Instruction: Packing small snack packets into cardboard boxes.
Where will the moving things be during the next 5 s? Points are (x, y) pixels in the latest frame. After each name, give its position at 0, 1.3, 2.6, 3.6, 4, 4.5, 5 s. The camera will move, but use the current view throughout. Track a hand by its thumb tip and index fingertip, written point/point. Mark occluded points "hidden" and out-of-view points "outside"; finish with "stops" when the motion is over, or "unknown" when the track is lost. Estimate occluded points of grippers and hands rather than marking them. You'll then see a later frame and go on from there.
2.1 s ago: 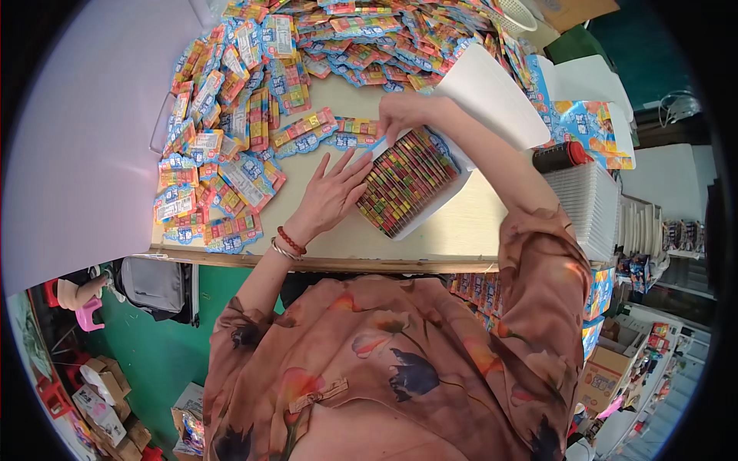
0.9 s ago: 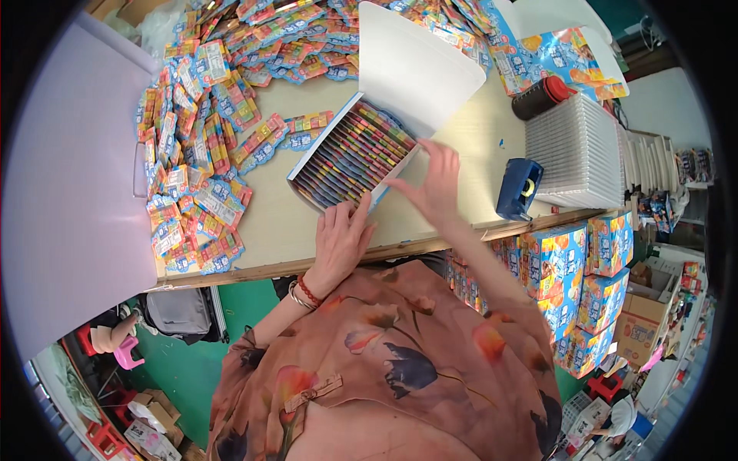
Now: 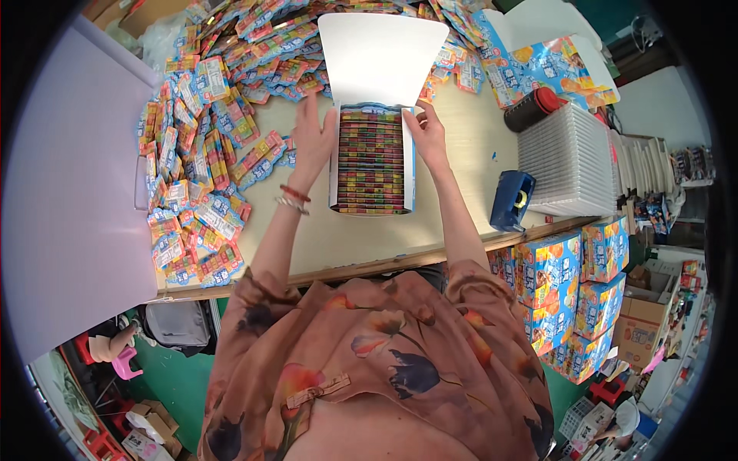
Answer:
strip of clear tape: hidden hidden hidden hidden hidden (522, 211) (510, 233)
left hand: (333, 110)/(316, 88) (342, 212)/(341, 163) (351, 224)/(369, 194) (353, 215)/(371, 200) (356, 217)/(374, 210) (372, 215)/(389, 208) (373, 215)/(387, 208)
right hand: (404, 114)/(412, 103) (404, 220)/(407, 164) (399, 221)/(398, 204) (389, 223)/(389, 210) (392, 220)/(390, 214) (524, 214)/(520, 225) (509, 237)/(502, 241)

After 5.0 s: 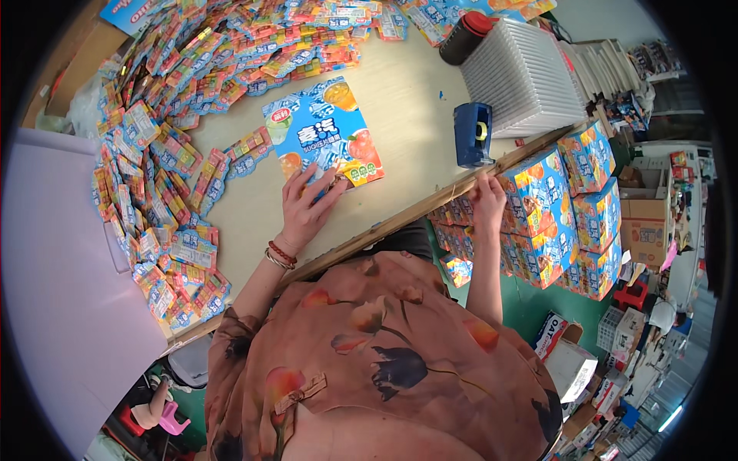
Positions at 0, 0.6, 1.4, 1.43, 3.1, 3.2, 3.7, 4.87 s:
filled blue snack box: (323, 136) (327, 136) (326, 135) (326, 135) (560, 314) (526, 335) (474, 310) (468, 275)
strip of clear tape: (483, 168) (408, 184) (361, 191) (360, 191) hidden hidden hidden hidden
left hand: (334, 195)/(344, 184) (348, 193)/(342, 168) (357, 192)/(350, 178) (357, 192)/(351, 178) (436, 262)/(462, 234) (410, 255)/(425, 228) (369, 236)/(379, 218) (337, 259)/(340, 230)
right hand: (483, 172)/(476, 178) (410, 185)/(403, 189) (362, 196)/(357, 198) (361, 197)/(357, 199) (563, 345)/(571, 314) (533, 363)/(542, 336) (479, 316)/(484, 315) (457, 277)/(458, 271)

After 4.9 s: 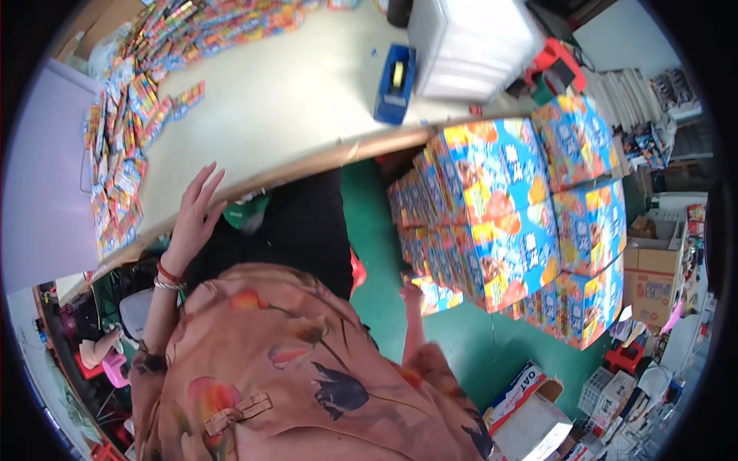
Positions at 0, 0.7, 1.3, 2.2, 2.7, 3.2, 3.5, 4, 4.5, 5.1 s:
empty blue box with white interior: hidden outside outside (195, 11) (198, 100) (248, 84) (262, 79) (254, 85) (261, 98) (241, 71)
clear ribbed plastic tray: (482, 40) (482, 40) (482, 40) (482, 40) (482, 40) (482, 40) (482, 40) (482, 40) (482, 40) (490, 24)
left hand: (223, 205)/(224, 171) (222, 194)/(218, 168) (228, 205)/(223, 179) (149, 61)/(146, 53) (189, 87)/(202, 95) (223, 104)/(220, 80) (203, 117)/(196, 78) (253, 124)/(246, 111) (275, 150)/(264, 136) (253, 90)/(238, 85)
right hand: (422, 294)/(424, 288) outside outside outside (183, 95)/(166, 48) (261, 90)/(268, 85) (333, 60)/(339, 51) (271, 73)/(256, 68) (264, 94)/(257, 86) (502, 44)/(504, 32)

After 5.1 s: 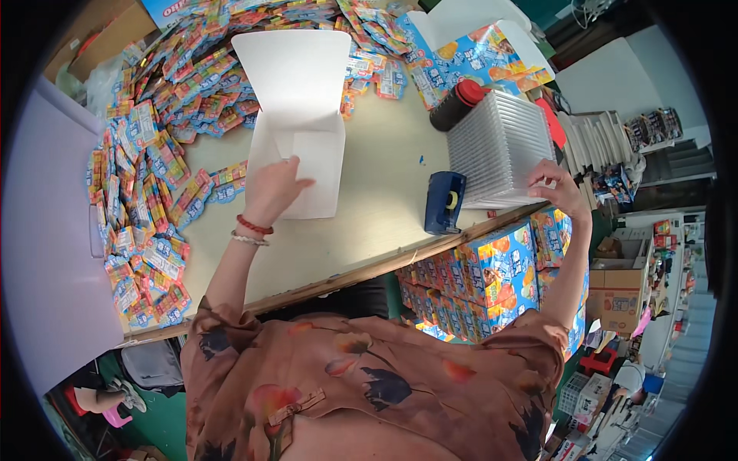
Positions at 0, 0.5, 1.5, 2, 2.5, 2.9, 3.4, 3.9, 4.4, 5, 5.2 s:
empty blue box with white interior: (296, 161) (294, 158) (294, 158) (294, 158) (307, 156) (350, 153) (377, 135) (393, 128) stops
clear ribbed plastic tray: (513, 148) (511, 145) (553, 95) (335, 129) (325, 148) (362, 159) (385, 146) hidden hidden hidden hidden
large heap of snack packets: hidden hidden hidden hidden hidden hidden (223, 12) (223, 12) (234, 3) (215, 27) (176, 65)
left hand: (310, 185)/(290, 173) (417, 191)/(416, 179) (506, 211)/(531, 189) (324, 163)/(256, 110) (300, 161)/(280, 128) (327, 175)/(313, 145) (278, 110)/(268, 89) (203, 51)/(217, 55) (196, 6)/(174, 2) (194, 30)/(178, 29) (144, 83)/(139, 78)
right hand: (528, 195)/(531, 182) (529, 190)/(530, 186) (604, 99)/(600, 98) (373, 89)/(363, 80) (336, 121)/(343, 89) (385, 166)/(393, 125) (397, 108)/(407, 89) outside outside outside (185, 30)/(207, 11)

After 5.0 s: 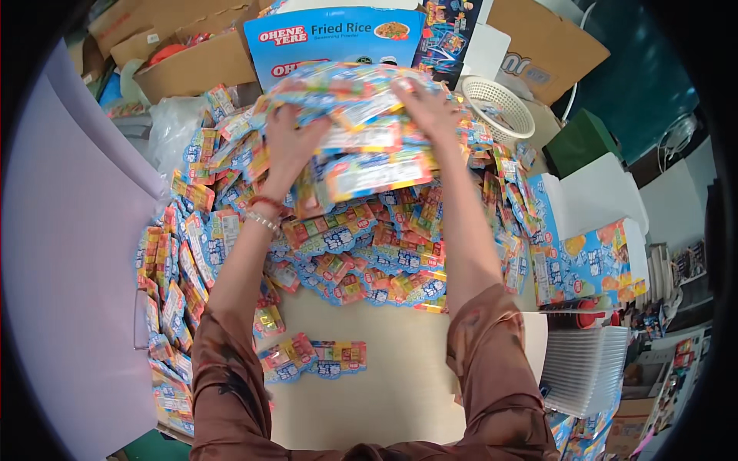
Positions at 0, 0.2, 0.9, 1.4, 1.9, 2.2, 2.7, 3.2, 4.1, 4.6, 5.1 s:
large heap of snack packets: (352, 133) (289, 167) (253, 204) stops
handful of snack packets: hidden hidden (445, 129) (444, 130) (420, 129) (417, 135) (411, 132) (420, 179) (341, 332) (342, 350) (350, 357)
left hand: (323, 124)/(299, 107) (239, 167)/(233, 153) (271, 188)/(269, 170) (369, 286)/(370, 257) (290, 412)/(254, 385) (287, 406)/(255, 383) (278, 402)/(248, 383) (297, 389)/(260, 377) (313, 349)/(303, 328) (328, 352)/(308, 334) (339, 361)/(317, 337)
right hand: (389, 89)/(412, 82) (313, 121)/(342, 98) (432, 152)/(442, 152) (453, 128)/(460, 137) (434, 121)/(425, 131) (426, 123)/(422, 130) (419, 131)/(418, 133) (407, 183)/(411, 189) (358, 332)/(356, 320) (352, 365)/(351, 348) (364, 370)/(379, 354)

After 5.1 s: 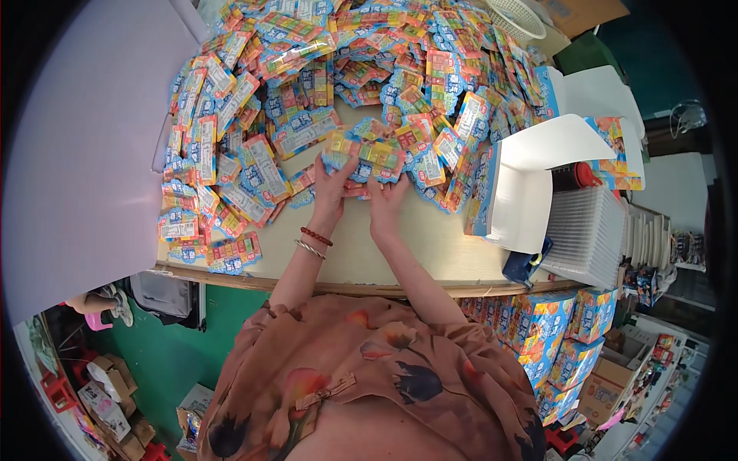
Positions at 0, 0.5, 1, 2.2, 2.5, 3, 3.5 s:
handful of snack packets: (363, 157) (369, 152) (363, 165) (340, 208) (353, 214) (363, 233) (370, 239)
left hand: (353, 158)/(333, 147) (366, 160)/(342, 145) (359, 171)/(344, 152) (332, 210)/(328, 176) (334, 219)/(335, 183) (351, 264)/(354, 213) (352, 268)/(360, 229)
right hand: (376, 174)/(390, 165) (377, 177)/(386, 168) (400, 177)/(395, 178) (348, 201)/(343, 197) (386, 215)/(379, 197) (382, 249)/(385, 233) (373, 258)/(380, 249)

